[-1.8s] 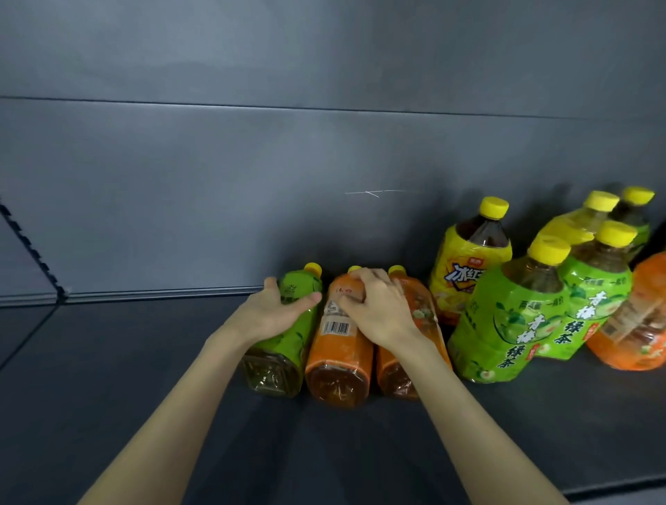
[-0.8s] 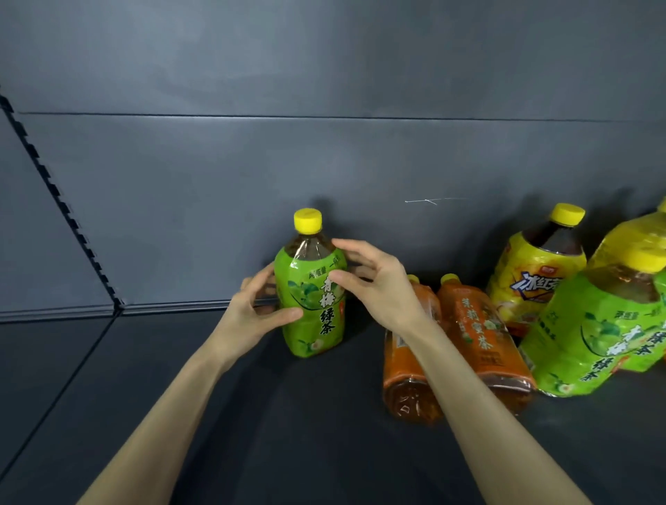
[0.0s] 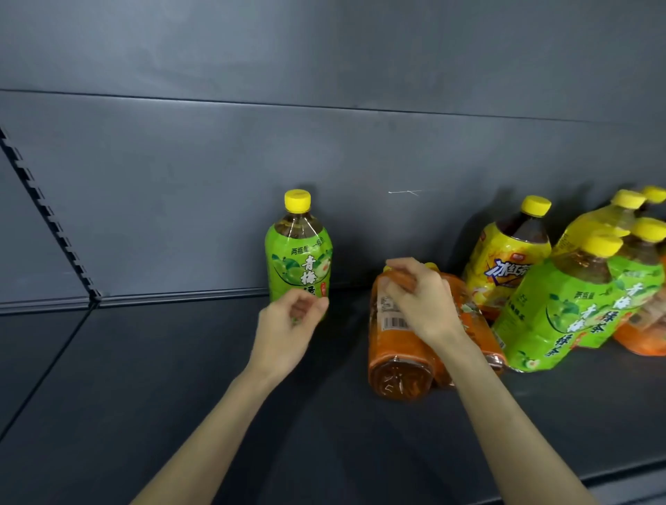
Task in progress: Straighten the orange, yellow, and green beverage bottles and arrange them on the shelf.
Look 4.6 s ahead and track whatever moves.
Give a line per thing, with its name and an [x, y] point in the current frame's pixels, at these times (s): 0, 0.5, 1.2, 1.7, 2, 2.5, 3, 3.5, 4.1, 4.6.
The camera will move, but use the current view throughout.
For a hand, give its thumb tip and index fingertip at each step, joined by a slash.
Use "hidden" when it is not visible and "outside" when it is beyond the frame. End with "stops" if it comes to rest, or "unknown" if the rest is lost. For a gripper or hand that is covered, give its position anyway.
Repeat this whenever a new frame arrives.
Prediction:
orange jasmine tea bottle: [400, 335] [388, 338] [372, 315] [377, 285] [377, 282] stops
orange jasmine tea bottle: [468, 325] [468, 325] [468, 325] [468, 325] [468, 325] [459, 331] [447, 353] [460, 319] [453, 307] [446, 304]
left hand: [325, 299]/[323, 305] [417, 328]/[368, 308] [378, 366]/[343, 298] [372, 333]/[341, 277] [375, 327]/[341, 277] [383, 332]/[381, 336] [419, 321]/[411, 327] [445, 327]/[417, 292] [434, 339]/[423, 309] [426, 341]/[407, 294]
right hand: [385, 275]/[388, 254] [405, 295]/[396, 273] [372, 309]/[383, 255] [383, 289]/[397, 227] [386, 286]/[399, 230] [442, 304]/[459, 284] [440, 346]/[454, 315] [461, 360]/[472, 298] [435, 357]/[470, 299] [439, 354]/[466, 293]

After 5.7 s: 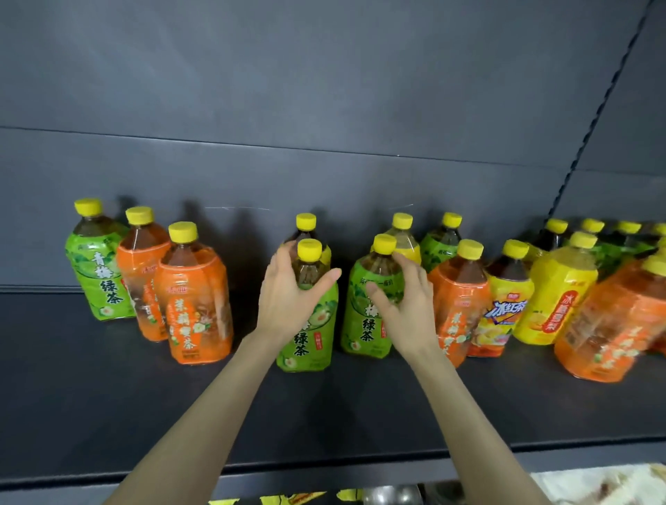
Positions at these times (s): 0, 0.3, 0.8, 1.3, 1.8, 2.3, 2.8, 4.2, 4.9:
green plum tea bottle: [308, 314] [308, 314] [283, 314] [335, 330] outside outside outside outside outside
green plum tea bottle: [373, 302] [373, 302] [358, 314] [416, 332] outside outside outside outside outside
left hand: [337, 269]/[302, 244] [315, 270]/[290, 268] [303, 322]/[273, 292] [343, 325]/[328, 301] outside/[657, 385] outside outside outside outside
right hand: [368, 283]/[392, 252] [354, 284]/[392, 248] [336, 319]/[366, 290] [422, 327]/[425, 298] outside outside outside outside outside

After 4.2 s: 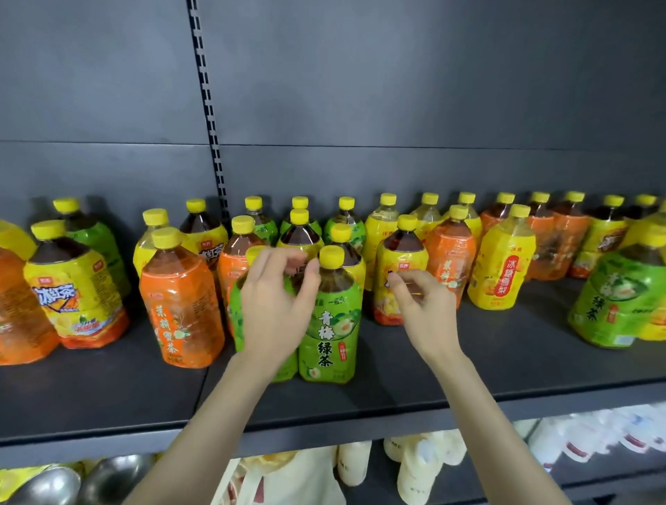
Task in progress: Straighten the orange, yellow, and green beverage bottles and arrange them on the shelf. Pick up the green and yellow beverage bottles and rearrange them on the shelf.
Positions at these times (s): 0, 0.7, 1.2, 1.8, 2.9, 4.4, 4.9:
yellow-label iced black tea bottle: [346, 260] [349, 285] [405, 301] [404, 303] outside outside outside
yellow-label iced black tea bottle: [400, 273] [403, 274] [463, 295] [476, 301] outside outside outside
left hand: [313, 258]/[308, 258] [360, 232]/[338, 227] [430, 233]/[397, 233] [424, 302]/[396, 290] outside outside outside
right hand: [392, 276]/[387, 278] [395, 249]/[406, 223] [463, 261]/[460, 238] [477, 299]/[481, 279] outside outside outside

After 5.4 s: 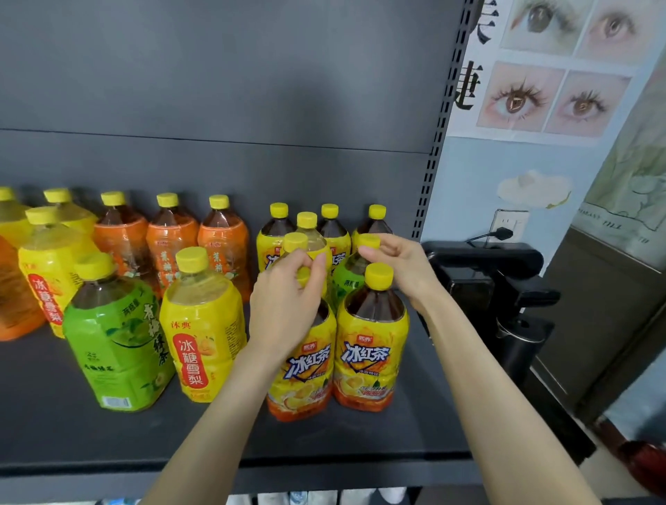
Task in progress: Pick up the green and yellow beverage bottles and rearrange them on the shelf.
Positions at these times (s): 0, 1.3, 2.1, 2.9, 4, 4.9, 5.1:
green plum tea bottle: [354, 275] [446, 404] [173, 420] outside outside outside outside
green plum tea bottle: [119, 338] [119, 338] [122, 333] outside outside outside outside
left hand: [323, 249]/[316, 276] [281, 328]/[237, 292] [125, 349]/[118, 310] outside outside outside outside
right hand: [361, 251]/[358, 240] [425, 392]/[470, 338] [112, 411]/[208, 353] outside outside outside outside

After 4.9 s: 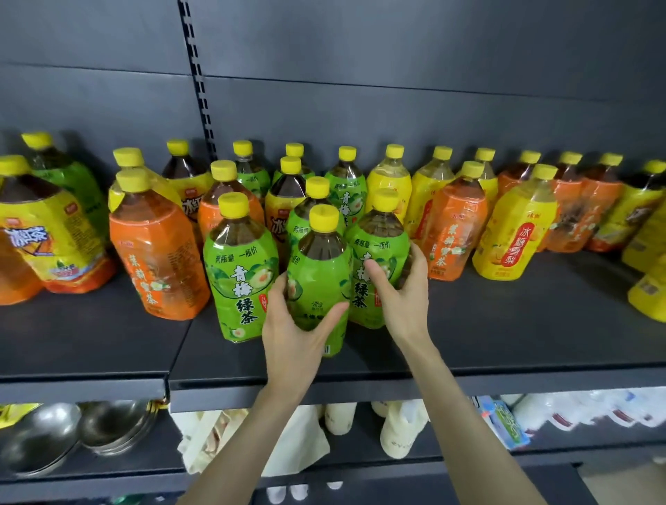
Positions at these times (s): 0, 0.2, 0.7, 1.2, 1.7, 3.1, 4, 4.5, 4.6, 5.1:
yellow-label iced black tea bottle: [286, 203] [286, 203] [286, 203] [286, 203] [298, 205] [244, 81] [222, 82] [155, 31] [126, 17] [48, 186]
yellow-label iced black tea bottle: [185, 184] [185, 184] [185, 184] [185, 184] [185, 184] [185, 184] [189, 178] [80, 71] [13, 33] outside
left hand: [345, 301]/[294, 271] [332, 299]/[280, 268] [325, 300]/[282, 272] [251, 184]/[241, 182] [257, 179]/[262, 218] [195, 17]/[219, 34] [192, 161]/[162, 152] outside outside outside
right hand: [366, 258]/[403, 236] [367, 264]/[404, 245] [367, 271]/[402, 250] [344, 198]/[343, 196] [279, 166]/[293, 155] [223, 24]/[244, 22] [175, 27]/[209, 21] outside outside outside

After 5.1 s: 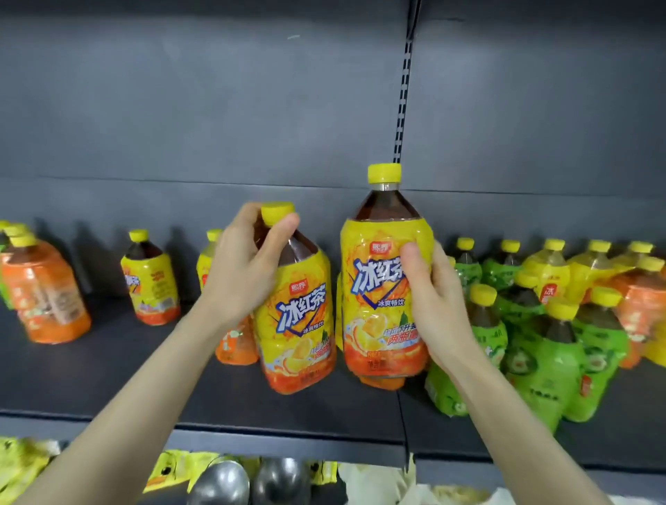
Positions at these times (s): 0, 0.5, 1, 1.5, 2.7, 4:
yellow-label iced black tea bottle: [386, 283] [345, 371] [343, 371] [498, 443] outside outside
yellow-label iced black tea bottle: [292, 307] [268, 373] [269, 360] [402, 409] outside outside
left hand: [296, 213]/[284, 227] [280, 308]/[280, 300] [281, 380]/[260, 347] [389, 409]/[384, 376] outside outside
right hand: [402, 246]/[393, 229] [344, 358]/[371, 329] [340, 371]/[365, 344] [535, 425]/[511, 393] outside outside

